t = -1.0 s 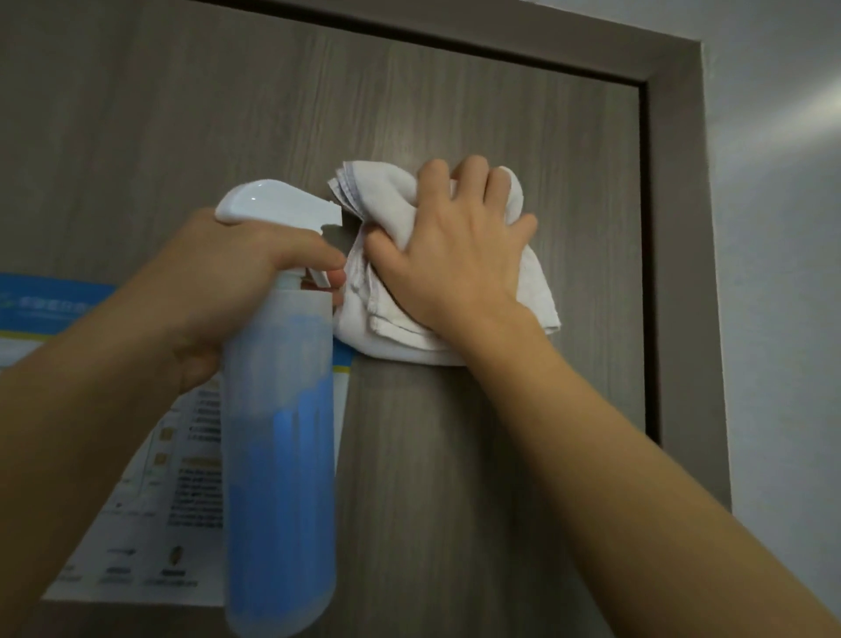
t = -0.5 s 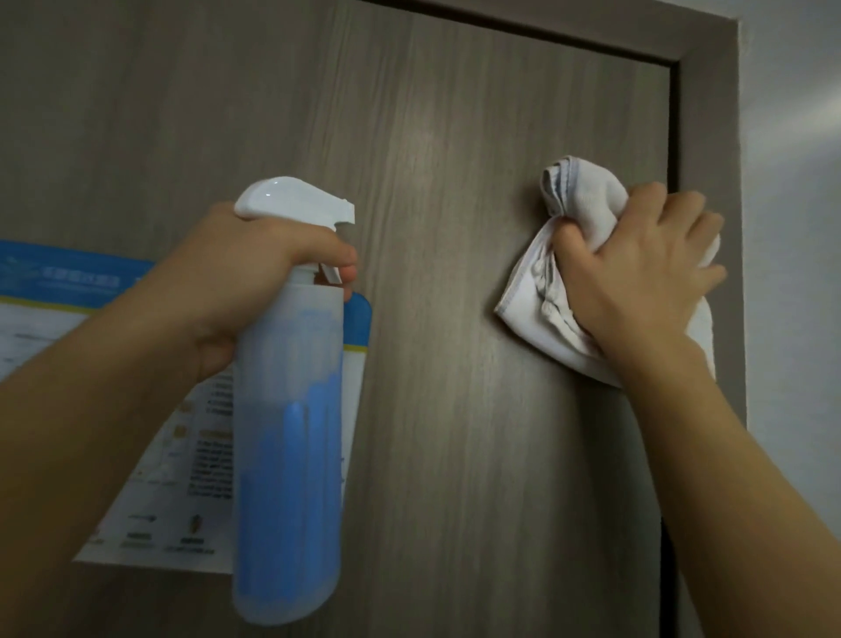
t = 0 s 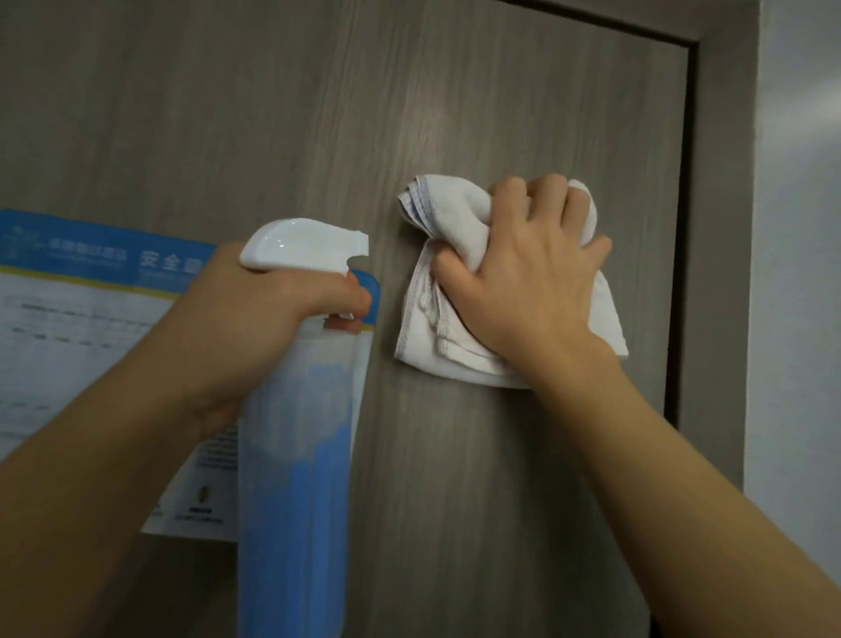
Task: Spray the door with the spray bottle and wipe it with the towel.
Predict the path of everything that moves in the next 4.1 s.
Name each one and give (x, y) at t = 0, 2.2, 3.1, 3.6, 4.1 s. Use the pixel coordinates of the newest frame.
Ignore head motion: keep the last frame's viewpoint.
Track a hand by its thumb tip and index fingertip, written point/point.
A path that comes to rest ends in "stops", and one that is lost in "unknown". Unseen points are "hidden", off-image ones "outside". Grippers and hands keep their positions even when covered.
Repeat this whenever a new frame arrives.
spray bottle with blue liquid: (297, 447) outside hidden hidden outside
white folded towel: (506, 283) (480, 502) (488, 511) (548, 527) (350, 526)
left hand: (328, 347)/(283, 361) (374, 467)/(361, 440) unknown
right hand: (442, 240)/(497, 214) (411, 464)/(468, 422) (424, 468)/(479, 431) (497, 469)/(562, 455) (288, 472)/(357, 441)

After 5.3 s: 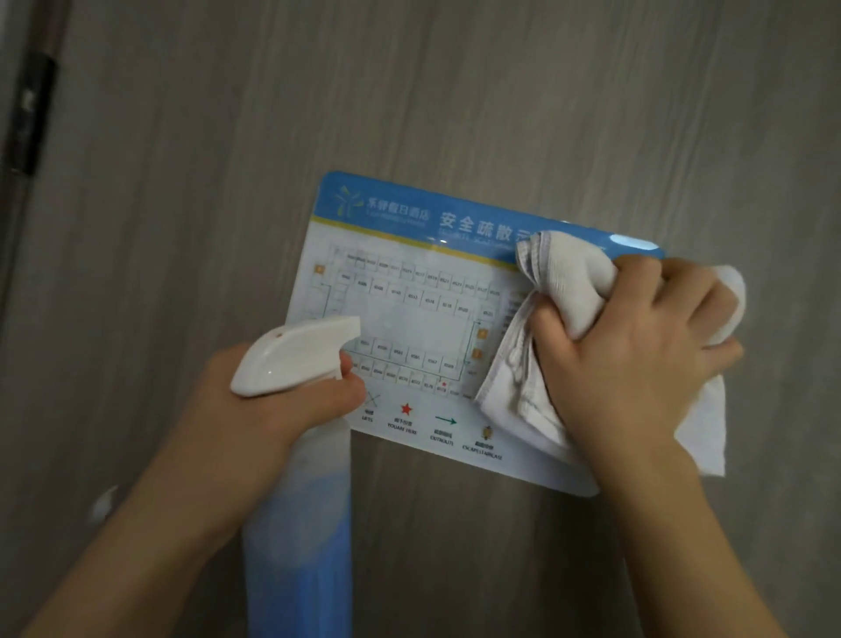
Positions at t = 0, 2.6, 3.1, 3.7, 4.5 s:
spray bottle with blue liquid: (300, 510) outside outside outside outside
white folded towel: (607, 355) (188, 348) (84, 337) (233, 432) (276, 524)
left hand: (369, 405)/(360, 367) outside unknown
right hand: (551, 296)/(613, 288) (127, 327)/(183, 294) (19, 314)/(69, 281) (179, 402)/(242, 377) (225, 479)/(303, 464)

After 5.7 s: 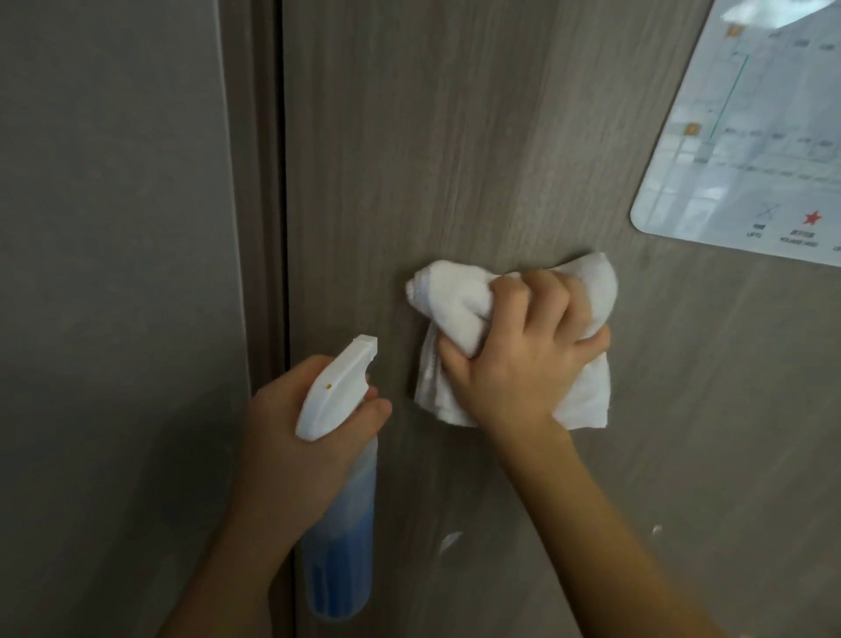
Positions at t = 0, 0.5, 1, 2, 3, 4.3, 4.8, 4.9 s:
spray bottle with blue liquid: (346, 497) (299, 504) (259, 495) (279, 498) (265, 489) hidden hidden (376, 477)
white folded towel: (513, 345) (457, 329) (445, 335) (430, 408) (442, 202) (430, 403) (527, 330) (519, 405)
left hand: (389, 405)/(375, 387) (343, 403)/(334, 379) (298, 398)/(296, 350) (321, 398)/(301, 361) (306, 392)/(286, 363) unknown
right hand: (448, 311)/(502, 290) (392, 315)/(437, 277) (369, 299)/(402, 294) (348, 379)/(380, 377) (349, 129)/(401, 126) (354, 381)/(368, 373) (447, 286)/(486, 292) (438, 378)/(466, 373)

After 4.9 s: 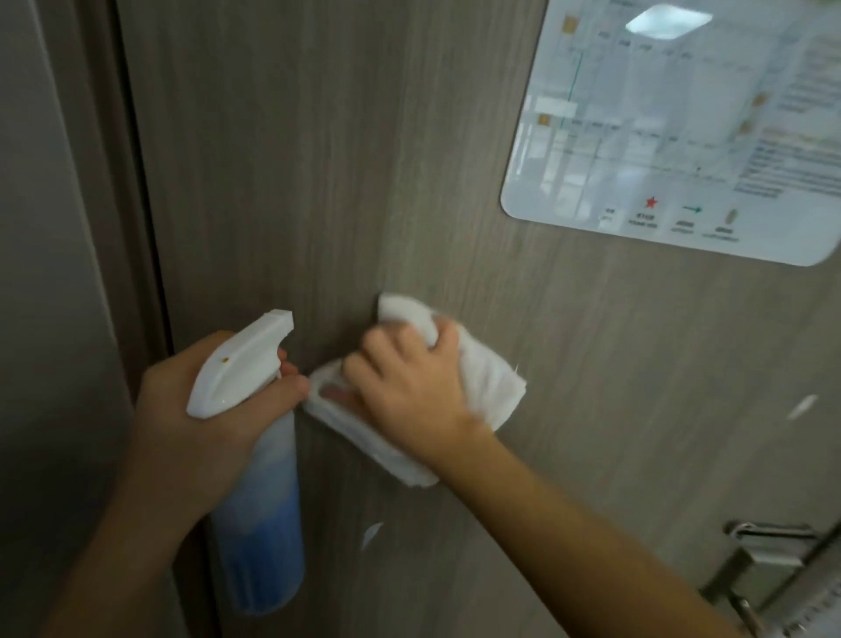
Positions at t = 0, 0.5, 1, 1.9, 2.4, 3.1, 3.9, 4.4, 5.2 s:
spray bottle with blue liquid: (260, 478) (316, 466) (372, 489) (431, 490) (463, 479) (495, 464) (580, 480) (605, 497) (833, 516)
white folded towel: (415, 391) (527, 267) (517, 386) (591, 394) (633, 404) (716, 348) (742, 341) (685, 466) outside
left hand: (309, 386)/(289, 352) (353, 366)/(341, 350) (424, 381)/(405, 373) (478, 396)/(455, 377) (512, 389)/(486, 378) (548, 378)/(515, 360) (633, 397)/(604, 380) (645, 416)/(634, 401) outside/(821, 415)
right hand: (333, 371)/(362, 364) (435, 217)/(489, 218) (440, 355)/(487, 354) (528, 345)/(567, 349) (591, 344)/(628, 366) (698, 272)/(735, 302) (729, 256)/(761, 284) (658, 409)/(681, 431) outside

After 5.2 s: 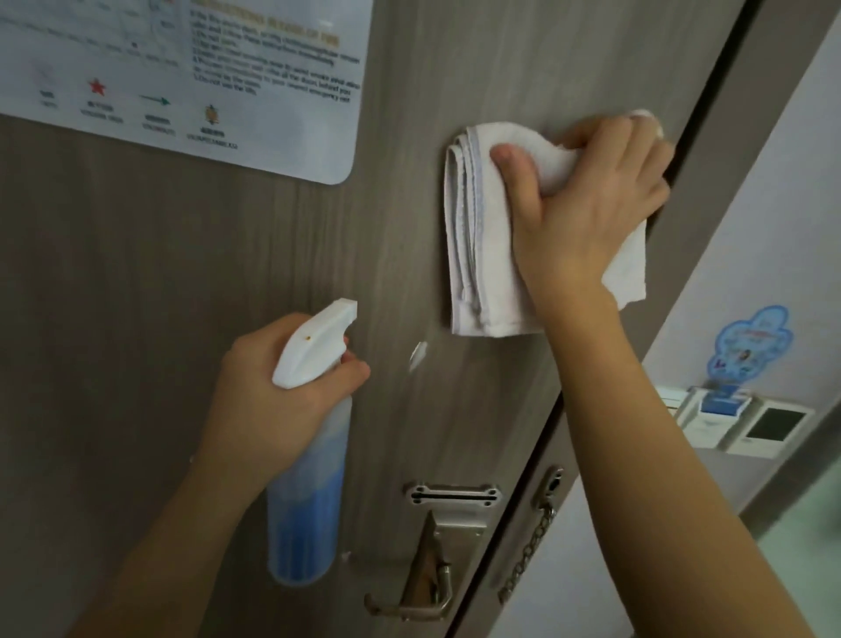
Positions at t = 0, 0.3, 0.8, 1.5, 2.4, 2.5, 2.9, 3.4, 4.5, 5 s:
spray bottle with blue liquid: (313, 458) (311, 449) (336, 484) (367, 501) (270, 497) (248, 505) (228, 504) (245, 453) (264, 452) (292, 450)
white folded towel: (545, 226) (537, 245) (527, 263) (557, 197) (446, 377) (428, 404) (434, 385) (489, 240) (511, 289) (507, 383)
left hand: (374, 372)/(345, 351) (375, 363)/(350, 343) (397, 392)/(381, 384) (420, 419)/(405, 413) (328, 430)/(321, 399) (309, 440)/(306, 403) (289, 428)/(288, 402) (305, 375)/(301, 356) (319, 373)/(312, 348) (346, 380)/(336, 359)
right hand: (508, 135)/(568, 155) (480, 181)/(549, 142) (441, 240)/(514, 172) (470, 153)/(539, 91) (381, 347)/(439, 309) (365, 370)/(423, 336) (380, 334)/(438, 310) (426, 181)/(489, 161) (449, 237)/(503, 224) (459, 345)/(508, 333)

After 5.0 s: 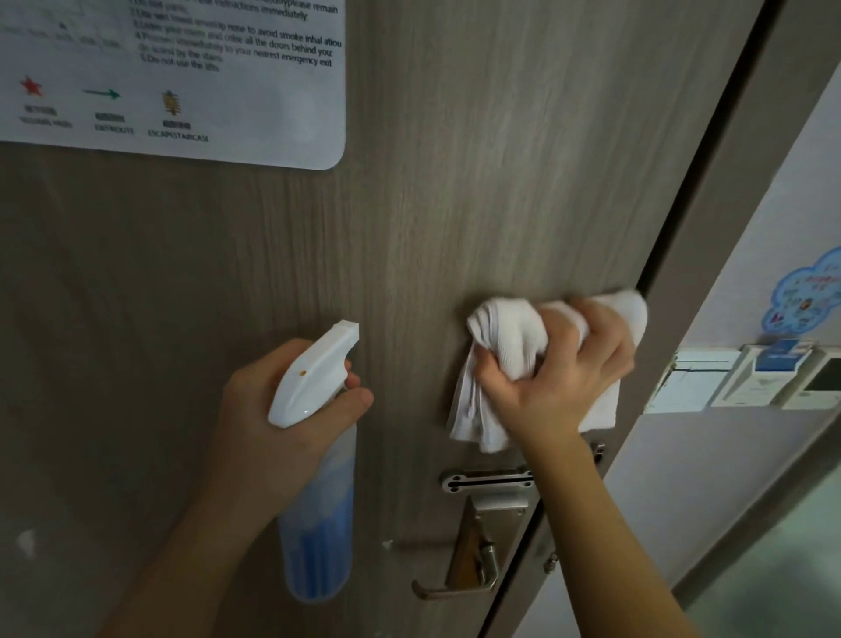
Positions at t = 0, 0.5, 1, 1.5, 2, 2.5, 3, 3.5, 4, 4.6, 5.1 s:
spray bottle with blue liquid: (321, 478) (338, 476) (329, 468) (283, 477) (166, 501) outside outside outside outside outside outside
white folded towel: (544, 368) (551, 387) (576, 323) (514, 434) (515, 248) (337, 384) (196, 230) (193, 360) (78, 282) outside outside
left hand: (370, 395)/(355, 367) (387, 392)/(371, 368) (376, 379)/(363, 355) (329, 388)/(320, 371) (212, 400)/(218, 375) outside outside outside outside outside outside
right hand: (486, 332)/(539, 312) (495, 345)/(550, 330) (518, 277)/(576, 259) (465, 396)/(514, 379) (453, 194)/(525, 178) (266, 354)/(315, 328) (93, 174)/(173, 143) (108, 336)/(159, 307) outside/(30, 214) outside outside

